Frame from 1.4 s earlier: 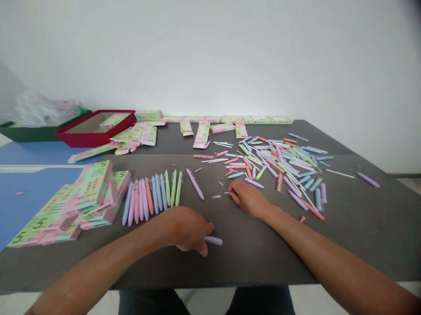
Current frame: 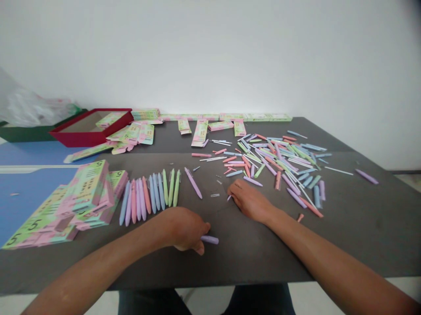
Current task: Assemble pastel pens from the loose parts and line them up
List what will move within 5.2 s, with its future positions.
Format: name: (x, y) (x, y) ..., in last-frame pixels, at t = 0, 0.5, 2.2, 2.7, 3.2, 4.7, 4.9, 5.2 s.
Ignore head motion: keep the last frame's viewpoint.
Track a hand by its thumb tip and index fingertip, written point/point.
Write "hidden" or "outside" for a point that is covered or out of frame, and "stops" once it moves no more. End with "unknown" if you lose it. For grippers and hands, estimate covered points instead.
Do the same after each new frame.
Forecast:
purple pen rear barrel: (209, 239) (209, 238) (207, 206) (208, 206) (211, 203) (214, 198) (213, 194) (217, 190)
small purple pen plunger: (230, 198) (228, 198) (221, 206) (218, 205) hidden hidden hidden hidden
left hand: (201, 255)/(207, 231) (202, 253)/(207, 230) (210, 214)/(206, 191) (209, 214)/(204, 191) (207, 217)/(207, 197) (208, 215)/(203, 214) unknown
right hand: (234, 195)/(230, 198) (233, 197)/(228, 198) (227, 204)/(223, 205) (225, 205)/(220, 206) (224, 201)/(219, 200) (219, 198)/(215, 190) (215, 189)/(215, 182) (221, 178)/(222, 172)

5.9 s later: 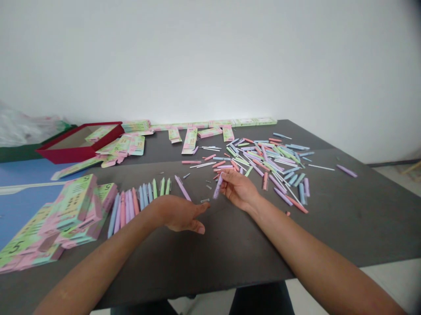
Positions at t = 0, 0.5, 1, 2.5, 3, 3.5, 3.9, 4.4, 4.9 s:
purple pen rear barrel: (218, 186) (208, 191) (221, 177) (231, 183) (231, 165) (221, 173) (198, 186) (197, 187) (189, 187)
left hand: (201, 231)/(207, 204) (210, 237)/(212, 209) (204, 236)/(209, 214) (192, 237)/(208, 213) (190, 237)/(208, 213) (196, 211)/(200, 186) (195, 210)/(199, 197) (195, 204)/(196, 201) (188, 203)/(196, 180)
right hand: (220, 173)/(222, 174) (213, 184)/(215, 177) (225, 177)/(219, 170) (237, 183)/(228, 183) (238, 169)/(232, 166) (216, 180)/(214, 177) (189, 196)/(191, 191) (196, 195)/(193, 182) (238, 183)/(240, 181)

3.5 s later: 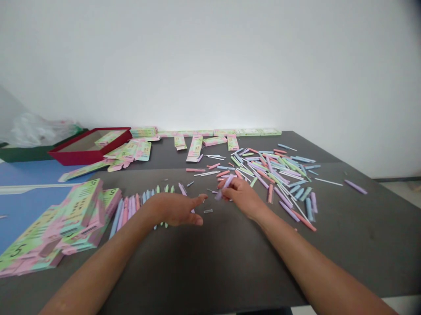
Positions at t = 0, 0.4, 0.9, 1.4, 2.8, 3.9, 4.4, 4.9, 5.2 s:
purple pen rear barrel: (226, 184) (202, 196) (201, 197) (193, 196) (202, 206) stops
purple tapered pen front section: (249, 195) (249, 195) (249, 195) hidden (219, 199) (225, 203) stops
left hand: (199, 222)/(204, 196) (198, 221)/(203, 207) (198, 215)/(199, 211) (192, 214)/(200, 189) (195, 226)/(206, 204) (195, 229)/(203, 215) (194, 229)/(202, 219) (194, 229)/(199, 221) (194, 229)/(197, 223)
right hand: (221, 190)/(219, 187) (193, 207)/(196, 202) (200, 206)/(198, 192) (243, 194)/(245, 192) (221, 202)/(214, 200) (221, 207)/(223, 205) (222, 213)/(220, 200) (224, 207)/(229, 210) (223, 205)/(225, 207)

